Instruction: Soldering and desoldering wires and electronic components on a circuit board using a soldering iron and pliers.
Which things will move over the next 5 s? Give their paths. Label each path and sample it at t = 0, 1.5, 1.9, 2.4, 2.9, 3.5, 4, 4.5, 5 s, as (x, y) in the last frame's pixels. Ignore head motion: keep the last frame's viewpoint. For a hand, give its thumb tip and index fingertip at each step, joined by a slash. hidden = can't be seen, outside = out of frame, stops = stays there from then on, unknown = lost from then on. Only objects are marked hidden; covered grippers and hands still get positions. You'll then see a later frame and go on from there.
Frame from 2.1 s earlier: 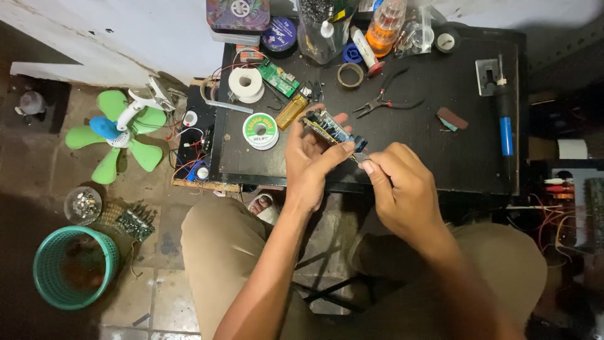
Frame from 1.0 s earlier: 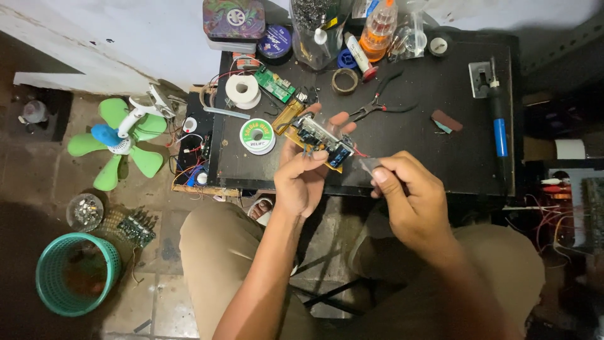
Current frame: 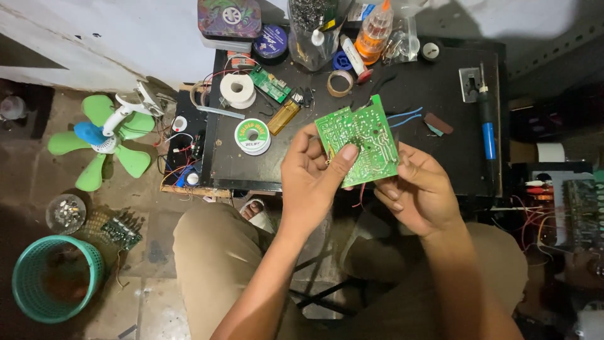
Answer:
green and yellow circuit board with heatsink: (359, 143) (352, 145) (361, 126) (348, 140) (340, 136) (327, 132) (336, 134) stops
flat silver cutter blade: hidden hidden hidden hidden (391, 150) (389, 166) (377, 161) stops
left hand: (350, 148)/(336, 128) (340, 133)/(349, 146) (344, 145)/(340, 122) (332, 167)/(336, 122) (335, 146)/(323, 119) (324, 141)/(326, 141) (328, 141)/(335, 140) (339, 147)/(340, 144) (348, 148)/(339, 121)
right hand: (396, 159)/(385, 160) (384, 155)/(371, 164) (375, 156)/(372, 167) (367, 168)/(370, 172) (372, 162)/(371, 153) (387, 152)/(374, 167) (382, 162)/(377, 156) (383, 159)/(374, 152) (386, 165)/(380, 159)

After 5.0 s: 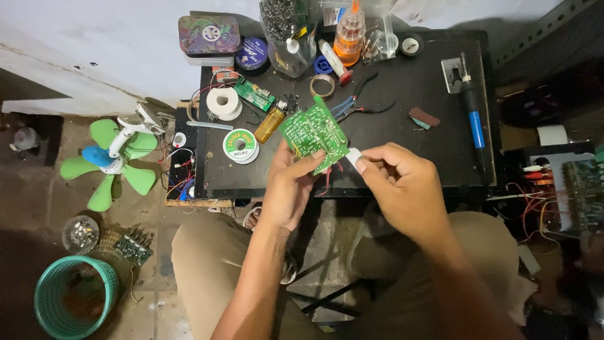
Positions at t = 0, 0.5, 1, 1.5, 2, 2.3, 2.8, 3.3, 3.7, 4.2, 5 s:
green and yellow circuit board with heatsink: (315, 136) (282, 161) (281, 162) (287, 164) (287, 163) (290, 163) (289, 161) (312, 152) (324, 151) (310, 151) (300, 151)
flat silver cutter blade: (356, 159) (311, 186) (311, 198) (309, 206) (309, 206) (314, 207) (312, 207) (332, 179) (348, 156) (342, 163) (335, 175)
left hand: (325, 149)/(315, 124) (260, 150)/(270, 131) (261, 172)/(262, 120) (245, 164)/(267, 117) (249, 154)/(279, 114) (251, 154)/(283, 114) (250, 153)/(275, 112) (274, 151)/(280, 114) (319, 169)/(297, 127) (328, 170)/(282, 125) (315, 165)/(275, 126)
right hand: (365, 163)/(359, 158) (318, 199)/(300, 190) (319, 197)/(311, 192) (319, 206)/(313, 209) (316, 209)/(315, 211) (317, 207)/(316, 210) (323, 208)/(323, 216) (350, 162)/(346, 171) (359, 156)/(356, 160) (349, 161)/(343, 166) (341, 178)/(348, 180)

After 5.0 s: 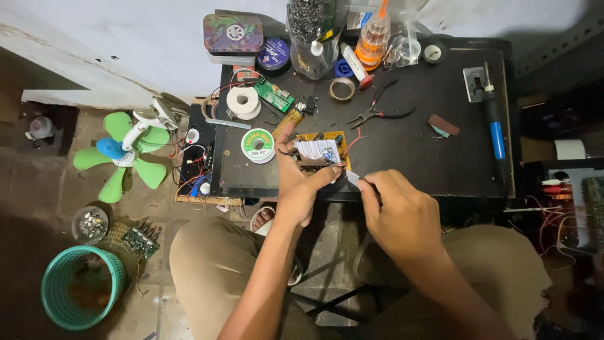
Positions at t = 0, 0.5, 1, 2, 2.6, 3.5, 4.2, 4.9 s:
flat silver cutter blade: (355, 179) (352, 177) (349, 178) (350, 183) (345, 182) (346, 179) (343, 182) (349, 173)
left hand: (335, 168)/(295, 127) (334, 168)/(292, 126) (339, 169)/(301, 128) (324, 144)/(305, 141) (318, 136)/(308, 137) (321, 139)/(306, 137) (317, 136)/(309, 137) (303, 132)/(295, 134)
right hand: (361, 182)/(368, 185) (361, 184)/(367, 187) (356, 182)/(363, 187) (359, 182)/(356, 184) (348, 175)/(351, 186) (347, 172)/(351, 182) (345, 174)/(349, 191) (357, 177)/(349, 175)

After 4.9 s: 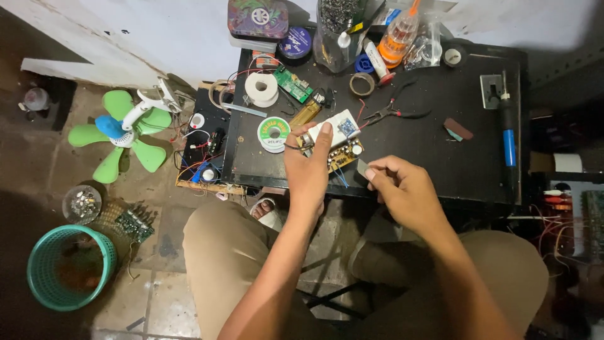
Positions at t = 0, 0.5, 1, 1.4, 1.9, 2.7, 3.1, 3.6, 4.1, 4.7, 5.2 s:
green and yellow circuit board with heatsink: (334, 140) (339, 142) (343, 142) (343, 143) (346, 142) (343, 141) (342, 142) (342, 143) (344, 140) (347, 142) (343, 145)
flat silver cutter blade: (364, 169) (361, 168) (364, 167) (365, 167) (365, 165) (374, 165) (380, 165) (380, 166) (379, 170) (383, 167) (396, 169)
left hand: (327, 124)/(315, 126) (334, 129)/(319, 127) (339, 129)/(325, 127) (336, 129)/(325, 129) (339, 130)/(327, 127) (343, 133)/(326, 125) (339, 130)/(324, 125) (344, 131)/(323, 123) (366, 138)/(345, 137) (367, 142)/(350, 140) (366, 135)/(342, 139)
right hand: (372, 174)/(364, 171) (368, 172)/(362, 170) (369, 166)/(364, 170) (366, 166)/(365, 174) (370, 164)/(367, 171) (359, 160)/(368, 147) (360, 162)/(366, 155) (358, 161)/(367, 153) (360, 163)/(368, 158) (364, 163)/(372, 157) (375, 161)/(379, 156)

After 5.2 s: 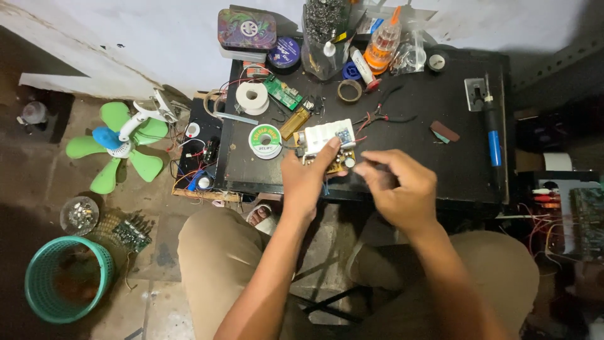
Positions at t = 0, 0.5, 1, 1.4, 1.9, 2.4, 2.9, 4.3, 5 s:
green and yellow circuit board with heatsink: (327, 146) (330, 152) (358, 169) (370, 150) (382, 168) (374, 176) (370, 142) (346, 148) (346, 148)
flat silver cutter blade: (377, 167) (388, 165) (400, 167) (413, 169) stops
blue and black soldering iron: (492, 129) (492, 129) (492, 129) (492, 129) (492, 129) (492, 129) (492, 129) (483, 136) (425, 132)
small red-brown and teal sandpaper piece: (444, 132) (444, 132) (444, 132) (444, 132) (444, 132) (444, 132) (444, 132) (468, 128) (452, 145)
left hand: (347, 135)/(327, 141) (321, 136)/(331, 146) (347, 144)/(368, 169) (333, 137)/(370, 177) (367, 152)/(369, 124) (359, 151)/(364, 139) (345, 146)/(351, 129) (413, 132)/(431, 121) (428, 114)/(439, 130)
right hand: (356, 161)/(361, 156) (380, 173)/(385, 158) (371, 162)/(370, 146) (400, 150)/(403, 146) (411, 160)/(407, 158) (403, 167)/(399, 169) (393, 149)/(392, 147) (465, 136)/(471, 131) (457, 148)/(450, 140)

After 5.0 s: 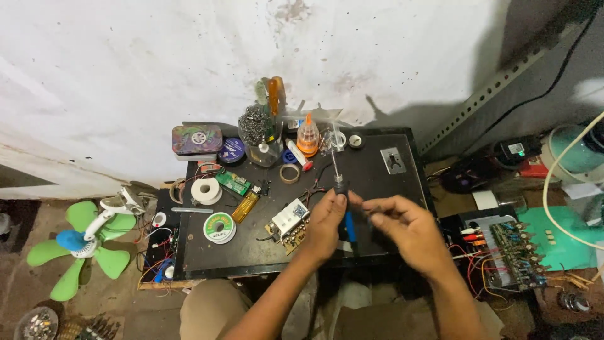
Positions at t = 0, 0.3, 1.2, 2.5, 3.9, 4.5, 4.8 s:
blue and black soldering iron: (345, 206) (355, 222) (361, 230) stops
small red-brown and teal sandpaper piece: (368, 213) (402, 174) (388, 179) (386, 183) (393, 176) (402, 174) (383, 185)
left hand: (342, 193)/(357, 202) (361, 224)/(358, 239) (370, 233)/(365, 238) (373, 235)/(367, 236) (365, 230)/(377, 247) (367, 237)/(364, 239) (371, 239)/(362, 240)
right hand: (372, 215)/(367, 209) (403, 181)/(401, 172) (388, 178)/(388, 174) (388, 180)/(386, 177) (395, 171)/(393, 166) (405, 169)/(403, 164) (385, 178)/(383, 172)

